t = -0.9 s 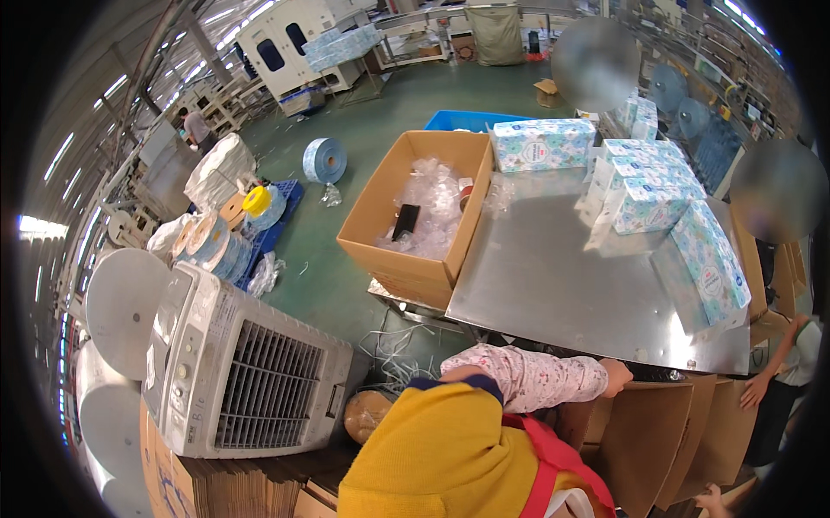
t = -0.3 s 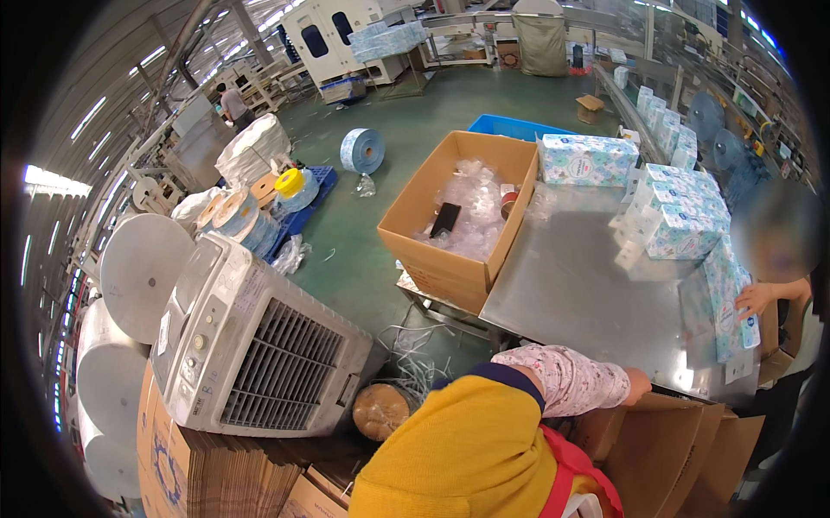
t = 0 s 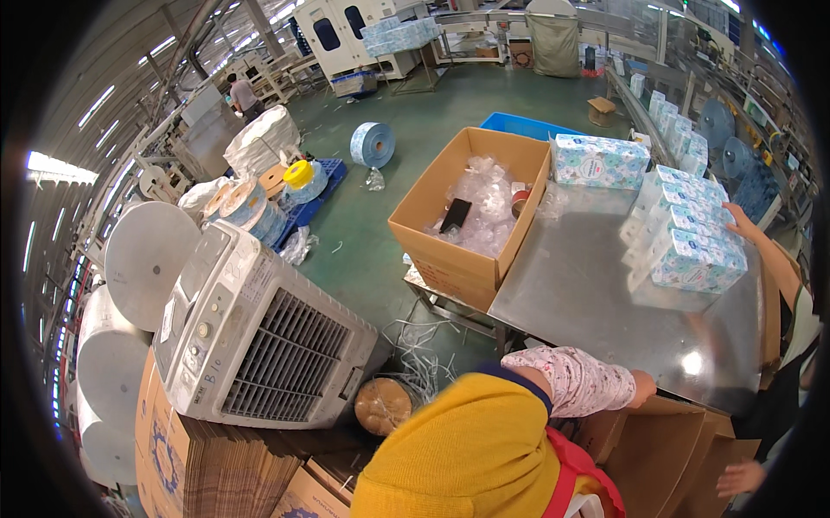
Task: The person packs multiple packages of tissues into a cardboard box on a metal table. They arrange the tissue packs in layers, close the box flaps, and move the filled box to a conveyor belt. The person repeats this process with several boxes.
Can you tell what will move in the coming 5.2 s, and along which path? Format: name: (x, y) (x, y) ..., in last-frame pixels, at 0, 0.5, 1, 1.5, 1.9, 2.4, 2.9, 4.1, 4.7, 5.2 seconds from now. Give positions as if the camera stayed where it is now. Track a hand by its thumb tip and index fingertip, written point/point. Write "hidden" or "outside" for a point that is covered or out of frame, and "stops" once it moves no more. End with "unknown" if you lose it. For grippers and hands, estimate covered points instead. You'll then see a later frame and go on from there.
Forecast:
blue floral tissue pack: (687, 184) (687, 184) (687, 184) (687, 184) (687, 184) (687, 184) (687, 184) (687, 184) (683, 220) (711, 301)
blue floral tissue pack: hidden hidden hidden hidden hidden (747, 183) (747, 183) (747, 183) (713, 174) (669, 224)
open cardboard box: (648, 456) (652, 456) (653, 429) (653, 430) (646, 445) (625, 455) (626, 459) (609, 444) stops
left hand: (638, 401)/(639, 397) (639, 402)/(641, 398) (639, 396)/(642, 390) (636, 397)/(640, 390) (639, 399)/(643, 394) (635, 396)/(638, 390) (634, 393)/(638, 386) (696, 293)/(697, 278) (680, 228)/(687, 204) (649, 215)/(649, 191)
right hand: (736, 449)/(738, 443) (735, 423)/(735, 417) (734, 365)/(733, 359) (736, 323)/(734, 315) (692, 457)/(695, 451) (586, 517)/(587, 516) (588, 515)/(589, 513) (704, 436)/(715, 433) (683, 288)/(701, 257) (692, 337)/(710, 300)

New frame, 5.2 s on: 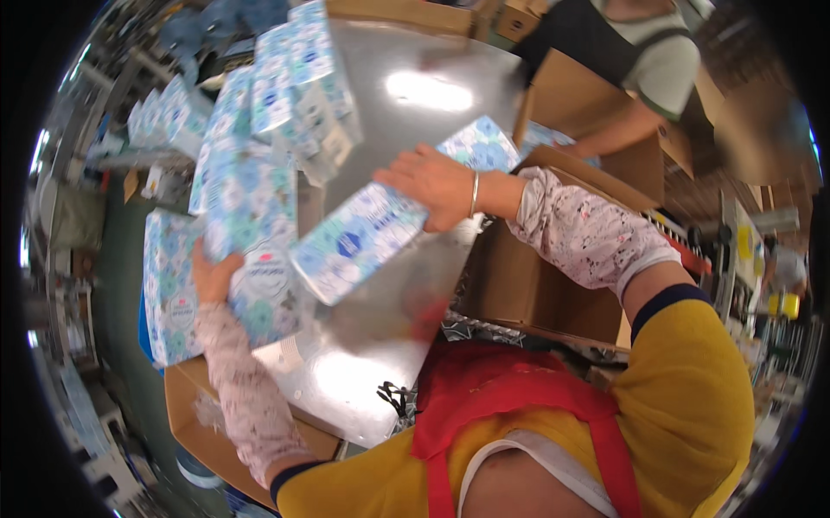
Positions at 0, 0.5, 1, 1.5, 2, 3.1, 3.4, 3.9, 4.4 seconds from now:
blue floral tissue pack: (399, 211) (736, 146) (535, 277) (524, 295) (524, 295) (524, 295) (524, 295) (524, 295) hidden
blue floral tissue pack: (252, 233) (729, 257) (520, 322) (515, 326) (515, 326) (515, 326) (515, 326) (515, 326) hidden
blue floral tissue pack: (220, 129) (220, 129) (220, 129) (220, 129) (272, 136) (577, 250) (526, 255) (511, 246) (518, 295)
small clear plastic bag: hidden hidden hidden (238, 363) (231, 358) (289, 326) (583, 326) (562, 305) hidden
left hand: (238, 255)/(207, 233) (582, 296)/(596, 234) (525, 321)/(527, 308) (288, 353)/(264, 346) (247, 382)/(242, 378) (283, 356)/(291, 354) (554, 339)/(545, 344) (548, 323)/(542, 302) (269, 309)/(249, 298)
right hand: (435, 216)/(385, 174) (760, 170)/(755, 151) (539, 296)/(545, 259) (467, 281)/(467, 278) (278, 214)/(273, 208) (612, 313)/(625, 267) (529, 267)/(528, 239) (533, 279)/(520, 257) (511, 299)/(509, 293)

